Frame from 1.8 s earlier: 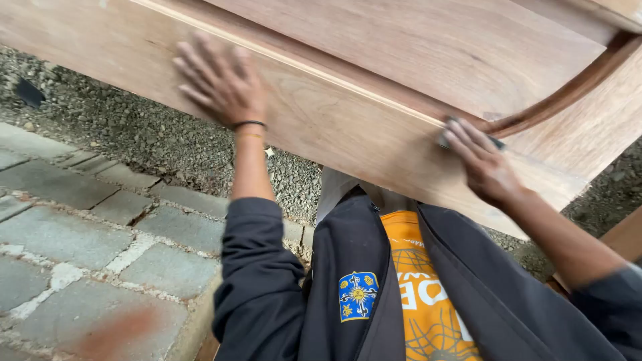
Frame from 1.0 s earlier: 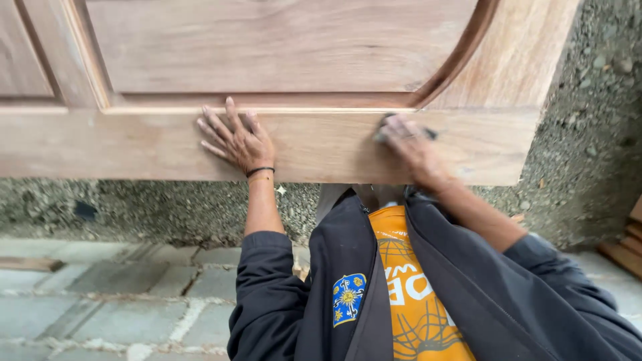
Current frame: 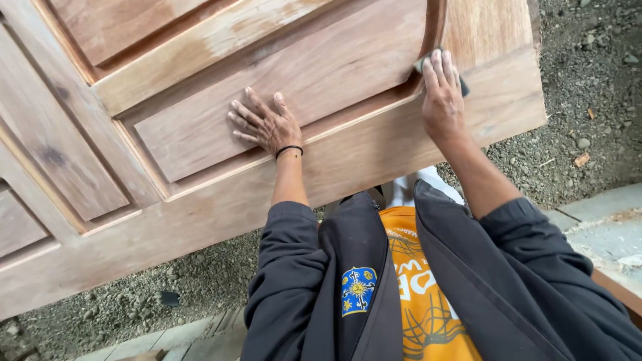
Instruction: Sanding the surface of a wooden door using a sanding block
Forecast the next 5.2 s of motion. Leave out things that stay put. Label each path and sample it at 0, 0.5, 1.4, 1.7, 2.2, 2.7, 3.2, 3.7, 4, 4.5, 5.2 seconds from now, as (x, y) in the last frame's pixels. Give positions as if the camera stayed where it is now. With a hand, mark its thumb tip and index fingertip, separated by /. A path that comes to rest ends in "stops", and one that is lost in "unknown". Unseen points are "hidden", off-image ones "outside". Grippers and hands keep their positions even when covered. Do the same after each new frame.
dark sanding block: (441, 76) (446, 93) outside (467, 56) (479, 75) (484, 75) (492, 47) (494, 9) (498, 5) (518, 20) outside
right hand: (438, 86)/(427, 59) (441, 105)/(431, 76) outside (457, 66)/(450, 43) (470, 87)/(461, 64) (478, 87)/(467, 63) (484, 52)/(472, 29) (483, 15)/outside (485, 14)/outside (504, 25)/outside outside

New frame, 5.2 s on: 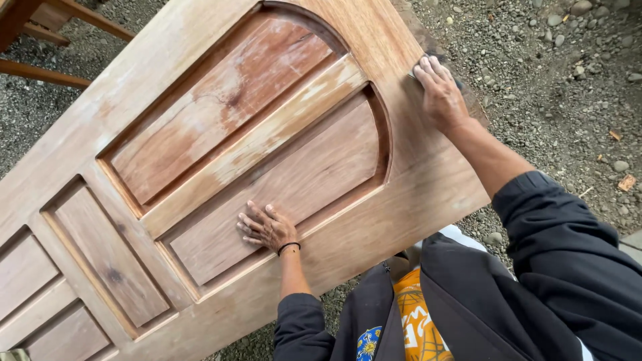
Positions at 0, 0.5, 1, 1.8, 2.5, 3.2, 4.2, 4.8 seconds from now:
dark sanding block: (433, 72) (426, 63) (457, 111) (453, 171) (411, 144) (392, 107) (406, 168) (328, 199)
left hand: (268, 207)/(249, 203) (269, 206)/(248, 202) (269, 206)/(249, 202) (269, 206)/(249, 202) (268, 207)/(248, 202) (266, 208)/(246, 204) (253, 185)/(236, 183) (258, 187)/(244, 177)
right hand: (428, 84)/(415, 68) (418, 66)/(406, 52) (453, 119)/(440, 100) (447, 180)/(432, 165) (409, 149)/(390, 132) (388, 116)/(376, 99) (412, 162)/(411, 151) (326, 189)/(331, 189)

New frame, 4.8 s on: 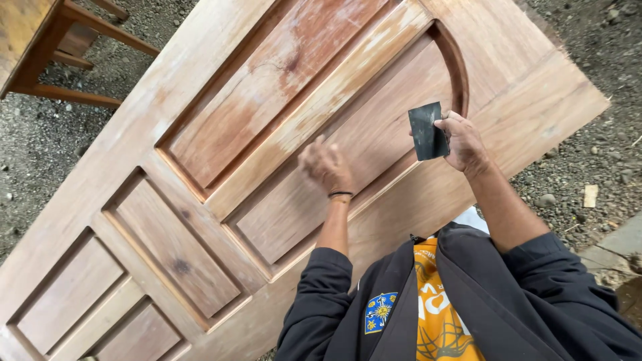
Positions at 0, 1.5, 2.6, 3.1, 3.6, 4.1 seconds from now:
dark sanding block: (428, 131) (451, 66) (460, 77) (455, 115) (454, 111) (447, 134)
left hand: (333, 146)/(319, 137) (349, 126)/(336, 120) stops
right hand: (425, 121)/(432, 119) (454, 58)/(449, 68) (452, 69)/(460, 72) (457, 97)/(461, 103) (459, 92)/(460, 98) (455, 115)/(457, 120)

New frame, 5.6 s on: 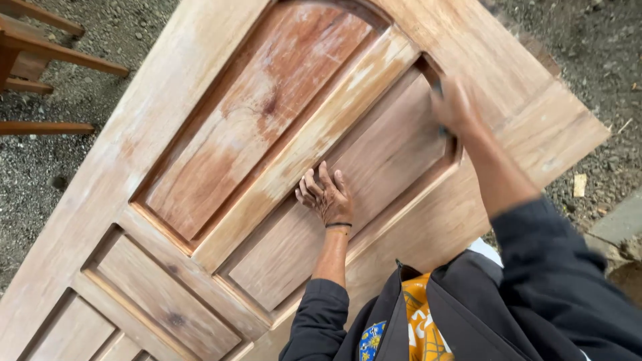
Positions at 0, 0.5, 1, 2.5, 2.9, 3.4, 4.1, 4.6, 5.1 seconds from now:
dark sanding block: (442, 105) (437, 195) (507, 173) (530, 129) (474, 140) (442, 125) (434, 101) (430, 80) (425, 78)
left hand: (338, 173)/(323, 165) (338, 174)/(323, 166) (340, 173)/(326, 164) (329, 164)/(307, 163) (297, 173)/(273, 177) stops
right hand: (429, 92)/(439, 84) (422, 182)/(428, 182) (505, 153)/(509, 154) (530, 111)/(531, 114) (471, 149)/(470, 133) (436, 132)/(443, 115) (434, 108)/(432, 88) (437, 91)/(424, 66) (433, 95)/(420, 67)

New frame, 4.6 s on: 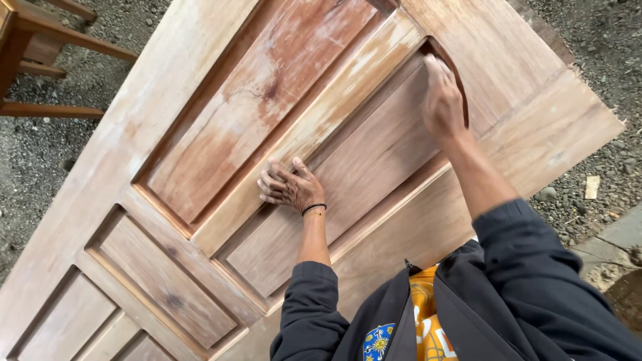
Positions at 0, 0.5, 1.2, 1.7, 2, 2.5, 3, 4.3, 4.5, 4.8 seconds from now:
dark sanding block: (434, 70) (429, 69) (430, 66) (435, 61) (457, 62) (451, 80) (442, 69) (457, 132) (449, 87) (466, 115)
right hand: (441, 83)/(428, 56) (437, 87)/(424, 57) (436, 80)/(424, 51) (432, 76)/(427, 45) (460, 51)/(457, 45) (436, 62)/(449, 69) (429, 54)/(440, 67) (454, 114)/(462, 116) (452, 72)/(448, 81) (459, 103)/(475, 106)

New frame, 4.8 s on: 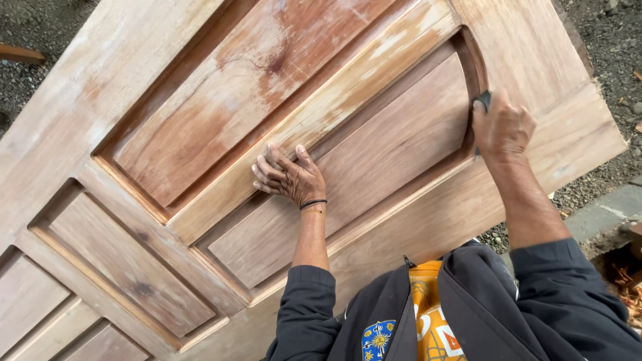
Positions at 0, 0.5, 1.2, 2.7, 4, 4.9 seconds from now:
dark sanding block: (483, 116) (473, 59) (478, 65) (485, 99) (480, 157) (497, 94)
right hand: (477, 102)/(493, 108) (477, 52)/(480, 51) (473, 40)/(479, 55) (483, 77)/(498, 80) (471, 139)/(492, 150) (478, 75)/(498, 85)

